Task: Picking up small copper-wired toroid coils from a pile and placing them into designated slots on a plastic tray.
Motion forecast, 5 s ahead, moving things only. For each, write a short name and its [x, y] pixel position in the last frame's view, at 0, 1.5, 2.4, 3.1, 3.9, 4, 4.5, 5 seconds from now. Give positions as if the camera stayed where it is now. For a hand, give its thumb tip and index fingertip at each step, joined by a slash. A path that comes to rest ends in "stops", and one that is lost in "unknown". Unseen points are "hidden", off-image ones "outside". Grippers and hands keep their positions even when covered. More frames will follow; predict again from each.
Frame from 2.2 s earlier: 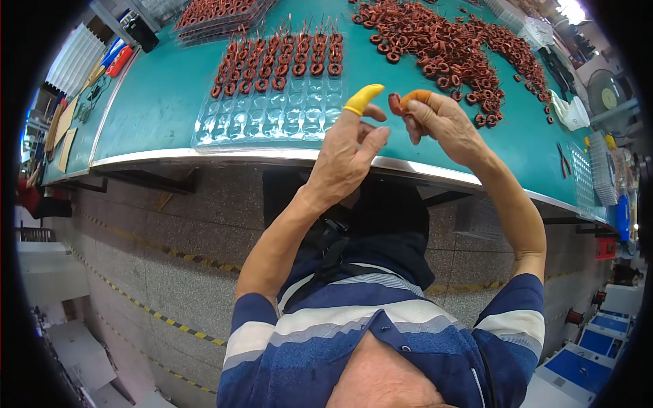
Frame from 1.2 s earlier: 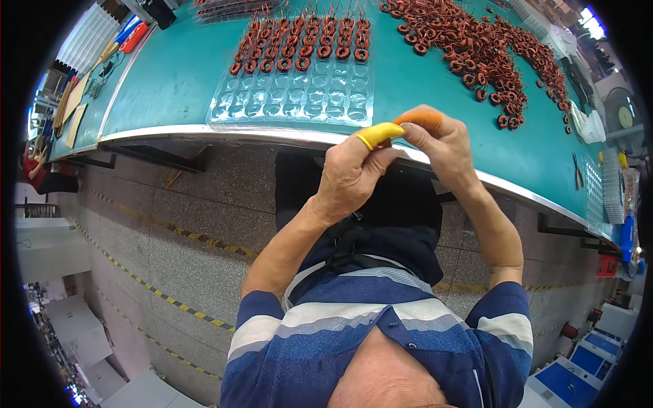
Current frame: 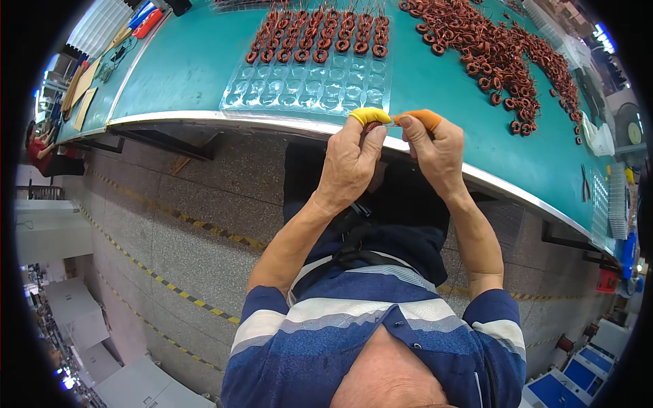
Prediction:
copper-wired toroid coil: [373, 128] [374, 152] [374, 168] [373, 166] [376, 173] [376, 173] [376, 173] [374, 168]
left hand: [383, 130]/[383, 123] [377, 149]/[380, 145] [383, 168]/[386, 165] [380, 165]/[383, 167] [382, 191]/[380, 166] [384, 192]/[379, 169] [385, 190]/[384, 167] [384, 179]/[375, 159]
right hand: [401, 119]/[399, 121] [405, 126]/[399, 131] [394, 159]/[398, 148] [406, 145]/[407, 130] [399, 160]/[393, 168] [398, 162]/[394, 167] [401, 162]/[396, 166] [399, 158]/[397, 162]

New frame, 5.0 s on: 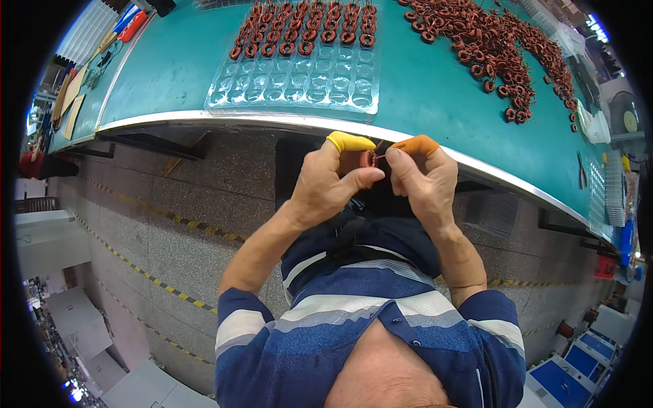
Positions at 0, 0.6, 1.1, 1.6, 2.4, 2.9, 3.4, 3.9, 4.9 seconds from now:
copper-wired toroid coil: [367, 160] [360, 152] [356, 155] [353, 154] [352, 157] [345, 157] [322, 44] [327, 49] [327, 49]
left hand: [377, 172]/[367, 151] [361, 152]/[374, 144] [360, 150]/[371, 146] [361, 156]/[365, 142] [362, 159]/[361, 145] [356, 165]/[343, 144] [313, 168]/[310, 154] [316, 174]/[318, 168] [340, 180]/[347, 171]
right hand: [392, 150]/[390, 154] [384, 146]/[376, 139] [402, 133]/[380, 133] [407, 132]/[391, 129] [383, 149]/[384, 136] [358, 139]/[361, 136] [325, 32]/[332, 28] [424, 30]/[425, 9] [512, 66]/[496, 61]

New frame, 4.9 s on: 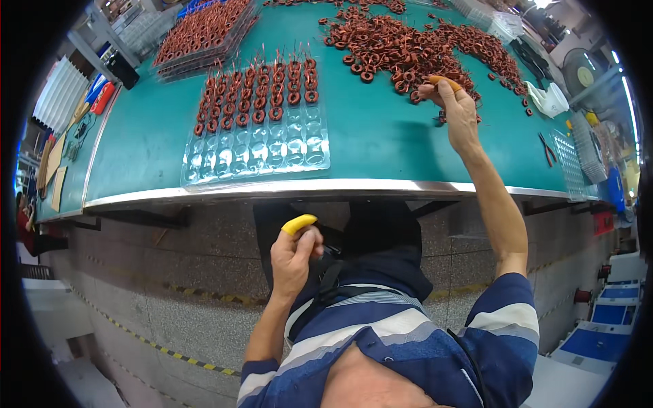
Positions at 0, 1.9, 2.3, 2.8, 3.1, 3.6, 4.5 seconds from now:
copper-wired toroid coil: [417, 97] [325, 189] [309, 188] [315, 186] [318, 196] [322, 206] [320, 197]
left hand: [309, 231]/[315, 221] [335, 194]/[335, 178] [317, 185]/[321, 176] [326, 191]/[326, 175] [328, 201]/[329, 187] [329, 209]/[337, 198] [329, 197]/[328, 186]
right hand: [445, 80]/[431, 80] [367, 161]/[360, 173] [353, 168]/[346, 167] [353, 181]/[342, 186] [360, 166]/[347, 176] [359, 173]/[353, 180] [377, 169]/[371, 168]

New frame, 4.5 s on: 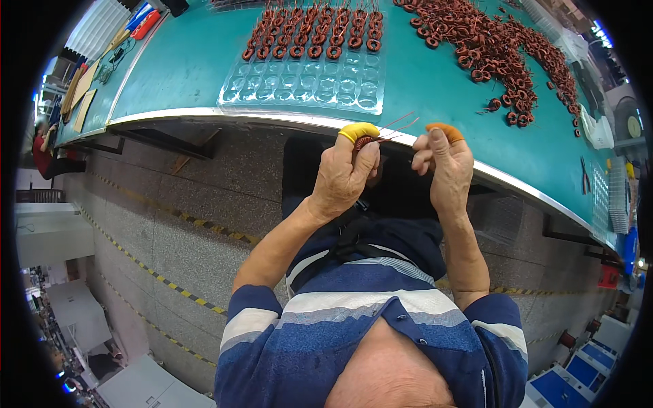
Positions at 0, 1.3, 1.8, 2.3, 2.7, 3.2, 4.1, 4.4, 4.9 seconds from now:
copper-wired toroid coil: [364, 144] [367, 155] [364, 155] [359, 155] [356, 150] [359, 49] [352, 54] stops
copper-wired toroid coil: [494, 104] [494, 104] [494, 104] [494, 104] [494, 104] [494, 104] [494, 105] [479, 105] [415, 133]
left hand: [375, 146]/[375, 135] [371, 163]/[377, 146] [368, 151]/[380, 149] [362, 148]/[376, 149] [361, 149]/[367, 139] [343, 154]/[344, 138] [319, 175]/[325, 168] [365, 172]/[371, 159] [421, 151]/[410, 119]
right hand: [431, 130]/[422, 130] [396, 149]/[391, 155] [383, 146]/[383, 137] [402, 137]/[388, 138] [389, 147]/[389, 133] [370, 39]/[369, 34] [497, 115]/[499, 105] [477, 107]/[479, 104] [428, 126]/[422, 126]

